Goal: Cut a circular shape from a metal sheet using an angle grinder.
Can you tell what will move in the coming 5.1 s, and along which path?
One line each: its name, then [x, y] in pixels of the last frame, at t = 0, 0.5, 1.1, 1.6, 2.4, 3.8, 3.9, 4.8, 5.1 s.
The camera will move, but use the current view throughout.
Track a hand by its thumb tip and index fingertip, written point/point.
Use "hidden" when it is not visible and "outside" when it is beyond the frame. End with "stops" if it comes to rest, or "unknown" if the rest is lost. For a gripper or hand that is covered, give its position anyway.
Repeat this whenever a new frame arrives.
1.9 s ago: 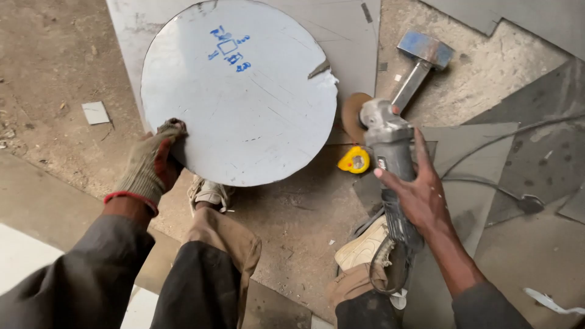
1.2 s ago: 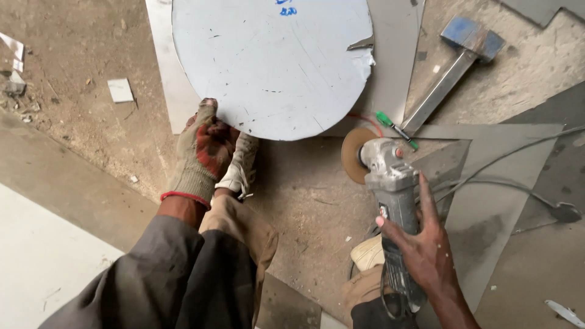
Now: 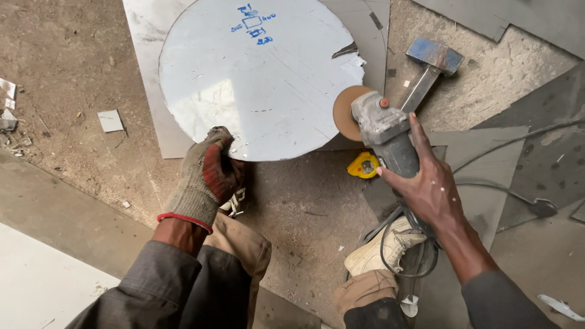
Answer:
round metal disc with blue markings: [261, 75] [260, 79] [260, 78] [242, 95] [236, 83] [211, 91] [219, 104] [257, 92] [260, 84]
gray corded angle grinder: [395, 151] [340, 217] [377, 172] [377, 143] [356, 190] [343, 114] [346, 119] [360, 201] [353, 226]
left hand: [230, 152]/[233, 155] [226, 148]/[227, 151] [238, 159]/[237, 146] [212, 166]/[211, 155] [249, 147]/[245, 148] [200, 168]/[199, 167] [201, 179]/[195, 168] [246, 166]/[247, 164] [260, 178]/[254, 157]
right hand: [379, 171]/[417, 113] [331, 244]/[366, 186] [362, 194]/[397, 139] [364, 159]/[393, 110] [340, 208]/[371, 156] [332, 133]/[357, 79] [334, 134]/[364, 82] [343, 217]/[380, 171] [337, 242]/[376, 191]

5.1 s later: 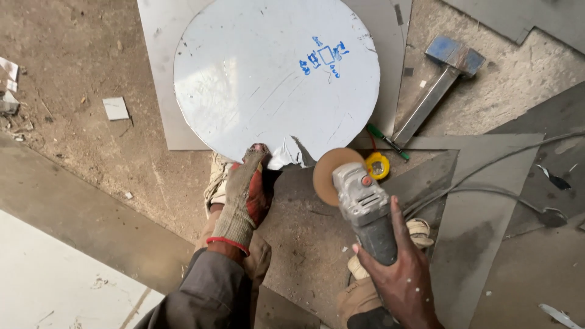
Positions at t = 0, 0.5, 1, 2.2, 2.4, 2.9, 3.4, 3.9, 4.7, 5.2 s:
round metal disc with blue markings: [276, 77] [275, 77] [261, 76] [249, 87] [243, 79] [249, 81] [250, 72] [248, 79] [239, 77] [243, 78]
gray corded angle grinder: [373, 228] [366, 215] [395, 166] [384, 161] [385, 171] [369, 194] [337, 204] [347, 189] [363, 175] [366, 170]
left hand: [272, 174]/[267, 152] [264, 168]/[263, 146] [252, 156]/[242, 145] [227, 168]/[225, 148] [215, 159]/[212, 157] [254, 142]/[262, 151] [234, 148]/[245, 140] [248, 163]/[243, 151] [235, 144]/[228, 148] [244, 151]/[232, 142]
right hand: [355, 244]/[398, 193] [350, 231]/[386, 181] [378, 182]/[418, 131] [369, 173]/[400, 122] [370, 180]/[411, 133] [353, 200]/[392, 159] [326, 225]/[351, 173] [335, 205]/[358, 152] [355, 198]/[382, 145] [358, 191]/[382, 135]

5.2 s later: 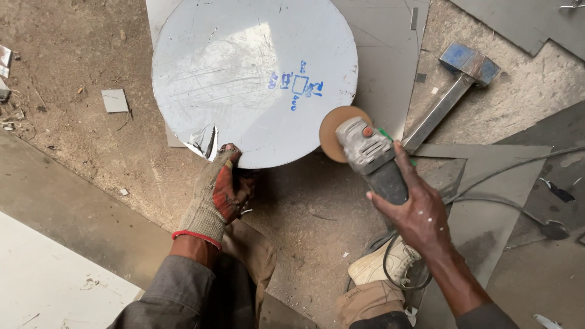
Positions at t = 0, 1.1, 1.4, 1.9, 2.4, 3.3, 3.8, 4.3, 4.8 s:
round metal disc with blue markings: [255, 73] [247, 70] [253, 71] [249, 76] [263, 80] [276, 87] stops
gray corded angle grinder: [384, 177] [384, 196] [370, 200] [393, 158] [387, 220] [374, 204] [377, 201] [380, 200] [381, 196]
left hand: [253, 150]/[239, 140] [255, 141]/[264, 145] [285, 165]/[274, 150] [278, 161]/[279, 164] [277, 159]/[282, 167] [275, 181]/[273, 170] [280, 185]/[272, 172] [280, 192]/[281, 173] [279, 176]/[280, 171]
right hand: [374, 199]/[403, 141] [367, 206]/[412, 164] [355, 218]/[391, 165] [380, 177]/[411, 129] [402, 213]/[372, 211] [386, 191]/[352, 200] [389, 188]/[360, 194] [392, 186]/[357, 198] [393, 184]/[358, 195]

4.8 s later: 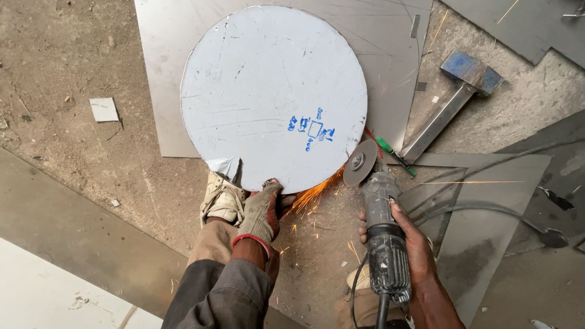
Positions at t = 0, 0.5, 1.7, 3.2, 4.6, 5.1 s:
gray corded angle grinder: [383, 219] [385, 218] [385, 221] [385, 215] [388, 207] [391, 220]
left hand: [277, 192]/[277, 186] [281, 211]/[277, 188] [276, 195]/[276, 186] [280, 219]/[284, 188] [282, 194]/[283, 190] [279, 189]/[280, 190]
right hand: [396, 207]/[360, 217] [396, 205]/[362, 213] [395, 208]/[362, 216] [395, 202]/[366, 207] [395, 194]/[378, 186] [403, 204]/[376, 202]

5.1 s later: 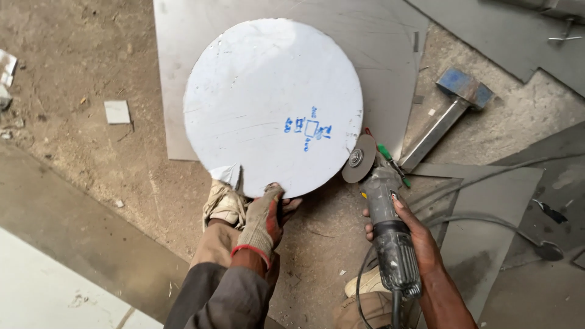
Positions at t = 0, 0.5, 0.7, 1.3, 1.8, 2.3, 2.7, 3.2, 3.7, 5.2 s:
round metal disc with blue markings: [273, 108] [188, 51] [294, 14] [294, 102] [294, 98] [279, 144] [297, 167] [297, 164] [310, 167] [339, 71]
gray corded angle grinder: [386, 218] [442, 241] [453, 240] [460, 249] [454, 221] [385, 119] [339, 101] [355, 98] [407, 58] [556, 241]
left hand: [281, 189]/[282, 190] [195, 117]/[191, 143] [312, 83]/[328, 53] [269, 195]/[261, 193] [280, 200]/[277, 174] [222, 194]/[224, 173] [238, 189]/[246, 168] [241, 188]/[245, 169] [243, 189]/[242, 170] [538, 235]/[514, 202]
right hand: [397, 202]/[372, 201] [462, 225]/[423, 219] [473, 231]/[437, 223] [483, 255]/[443, 246] [465, 219]/[433, 207] [360, 146]/[420, 74] [329, 133]/[359, 62] [342, 126]/[376, 53] [400, 91]/[408, 9] outside/[576, 204]

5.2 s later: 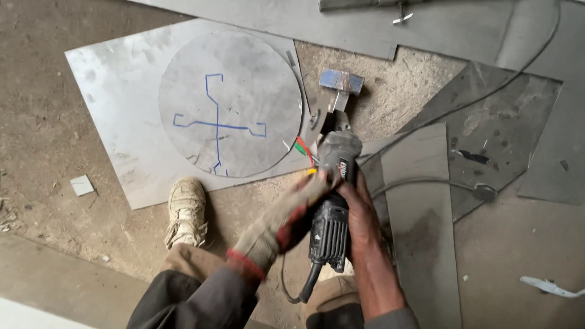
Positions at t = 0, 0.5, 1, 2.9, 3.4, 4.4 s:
round metal disc with blue markings: [231, 104] [231, 104] [231, 104] [231, 104] [231, 104] [179, 118]
gray corded angle grinder: [334, 187] [329, 207] [287, 224] [278, 209] [225, 173] [156, 138]
left hand: [311, 187]/[312, 169] [329, 216]/[342, 205] [309, 201]/[291, 206] [226, 213]/[244, 197] [233, 176]/[234, 175] [148, 147]/[165, 147]
right hand: [335, 178]/[352, 157] [342, 239]/[342, 218] [319, 305]/[322, 266] [325, 246]/[303, 250] [293, 132]/[297, 129] [237, 100]/[242, 105]

